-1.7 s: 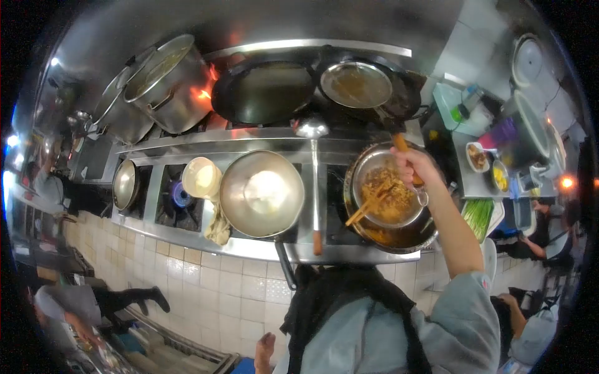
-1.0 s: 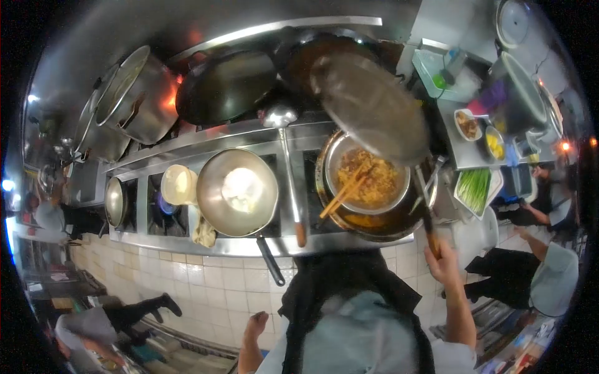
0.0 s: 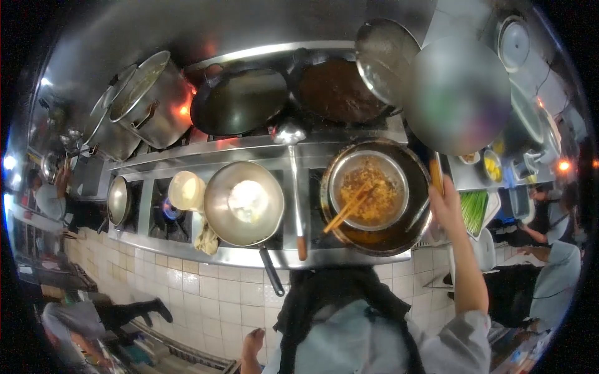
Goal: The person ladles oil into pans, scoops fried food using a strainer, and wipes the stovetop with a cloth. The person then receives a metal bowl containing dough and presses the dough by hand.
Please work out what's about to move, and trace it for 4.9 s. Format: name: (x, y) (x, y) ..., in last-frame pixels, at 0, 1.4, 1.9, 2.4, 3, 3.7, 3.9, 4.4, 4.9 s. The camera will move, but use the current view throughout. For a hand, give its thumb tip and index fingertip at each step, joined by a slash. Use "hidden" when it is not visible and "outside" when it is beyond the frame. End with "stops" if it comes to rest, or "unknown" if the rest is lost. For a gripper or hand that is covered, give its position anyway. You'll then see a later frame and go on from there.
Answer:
mesh strainer with wooden handle: (389, 65) (338, 82) (357, 131) (344, 179) stops
left hand: (261, 331)/(261, 330) (269, 345)/(269, 343) (270, 332)/(268, 331) (281, 332)/(277, 330) (279, 345)/(274, 344) (248, 370)/(247, 369) (240, 363)/(238, 362) (228, 343)/(227, 340) (209, 333)/(210, 331)
right hand: (432, 190)/(432, 177) (383, 153)/(376, 151) (432, 240)/(425, 230) (434, 256)/(426, 249) (439, 208)/(439, 209) (229, 307)/(227, 298) (232, 300)/(229, 291) (240, 272)/(237, 264) (264, 282)/(267, 275)

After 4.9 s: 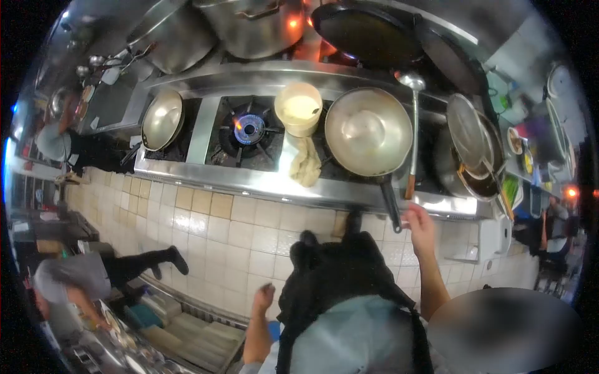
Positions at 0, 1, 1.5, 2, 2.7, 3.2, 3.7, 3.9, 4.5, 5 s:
pale yellow cloth: (305, 164) (305, 164) (305, 164) (305, 164) (305, 164) (305, 164) (305, 164) (305, 164) (309, 164) (278, 122)
left hand: (274, 288)/(272, 284) (260, 251)/(257, 250) (228, 234)/(226, 234) (231, 220)/(229, 220) (233, 222)/(231, 221) (230, 242)/(228, 243) (233, 241)/(231, 243) (237, 231)/(235, 230) (296, 170)/(302, 153) (274, 122)/(277, 118)
right hand: (411, 212)/(409, 205) (322, 109)/(316, 100) (296, 113)/(296, 113) (296, 115)/(297, 117) (303, 55)/(299, 58) (344, 2)/(342, 1) outside outside (372, 27)/(370, 24) (295, 78)/(293, 71)

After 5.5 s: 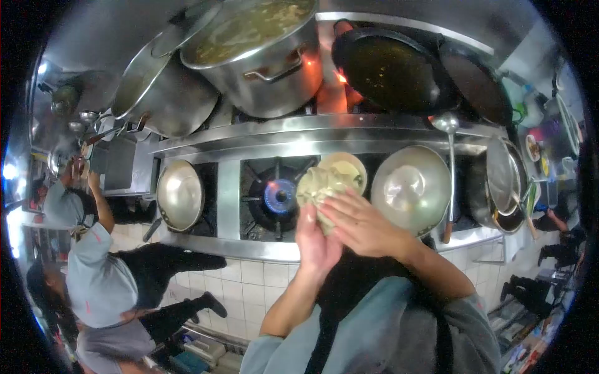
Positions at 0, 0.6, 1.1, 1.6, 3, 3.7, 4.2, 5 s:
pale yellow cloth: (320, 190) (368, 196) (375, 124) (338, 120) (356, 240) (344, 228) (354, 259) (357, 235)
left hand: (305, 205)/(320, 188) (353, 203)/(361, 187) (361, 127)/(379, 115) (328, 126)/(338, 122) (350, 273)/(334, 258) (349, 244)/(344, 228) (356, 268)/(370, 250) (370, 263)/(362, 243)
right hand: (336, 232)/(325, 207) (389, 220)/(383, 211) (421, 209)/(417, 203) (429, 212)/(426, 207) (532, 238)/(527, 226) (485, 261)/(472, 243) (373, 289)/(369, 259) (515, 236)/(518, 224)

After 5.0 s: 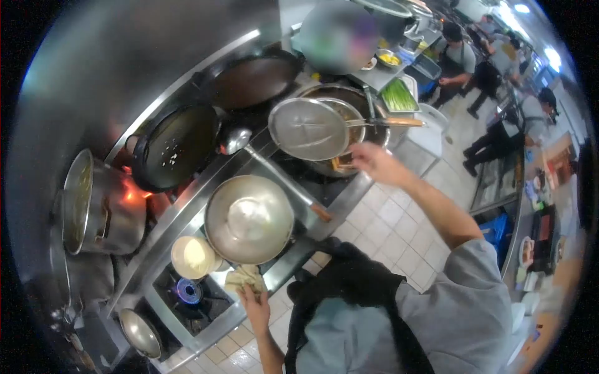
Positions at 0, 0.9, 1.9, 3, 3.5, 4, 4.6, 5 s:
mesh strainer with wooden handle: (310, 129) (320, 125) (190, 112) (181, 123) (331, 43) (335, 72) (349, 85) (327, 112)
left hand: (264, 294)/(245, 285) (317, 325)/(303, 323) (293, 344)/(284, 347) (291, 347)/(281, 349) (275, 337)/(265, 334) (263, 330)/(255, 328) (273, 333)/(266, 331) (278, 333)/(270, 331)
right hand: (356, 165)/(352, 151) (415, 165)/(413, 165) (238, 167)/(241, 164) (243, 185)/(236, 185) (384, 178)/(381, 162) (382, 190)/(386, 170) (371, 195)/(368, 182) (369, 193)/(353, 194)

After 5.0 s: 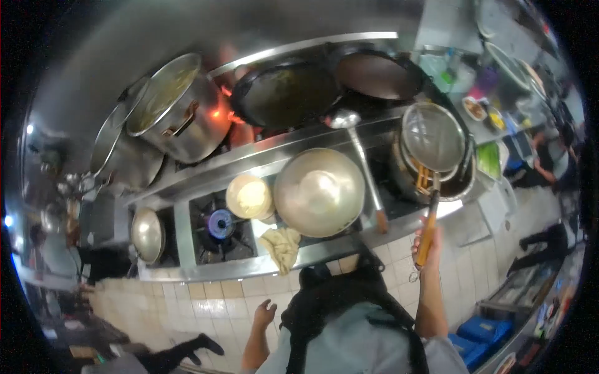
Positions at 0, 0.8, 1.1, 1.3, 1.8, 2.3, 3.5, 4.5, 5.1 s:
left hand: (276, 305)/(269, 300) (272, 311)/(267, 306) (273, 310)/(268, 308) (276, 310)/(271, 307) (270, 298)/(266, 293) (300, 333)/(292, 329) outside (295, 313)/(290, 305) (279, 259)/(276, 251)
right hand: (437, 226)/(423, 220) (407, 250)/(403, 252) (389, 258)/(388, 262) (388, 264)/(388, 267) (395, 270)/(397, 271) (408, 264)/(410, 265) (401, 319)/(402, 317) (399, 267)/(399, 268) (377, 282)/(379, 283)

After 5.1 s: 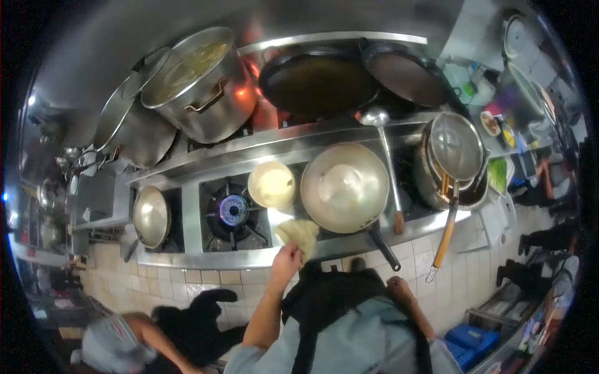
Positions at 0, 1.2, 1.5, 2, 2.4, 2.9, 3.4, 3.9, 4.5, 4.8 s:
pale yellow cloth: (299, 236) (295, 241) (295, 241) (295, 241) (295, 241) (295, 241) (295, 241) (303, 240) (358, 248) (335, 286)
left hand: (299, 252)/(296, 244) (261, 301)/(261, 299) (258, 289)/(259, 287) (270, 284)/(266, 281) (276, 282)/(273, 279) (312, 317)/(310, 316) (304, 291)/(299, 287) (318, 258)/(317, 246) (365, 262)/(371, 254) (354, 282)/(357, 271)
right hand: (388, 280)/(389, 282) (373, 275)/(375, 278) (371, 279)/(373, 279) (378, 294)/(381, 293) (385, 282)/(389, 280) (433, 262)/(428, 262) (455, 245)/(441, 237) (450, 264)/(433, 260) (433, 279)/(423, 280) (428, 277)/(423, 274)

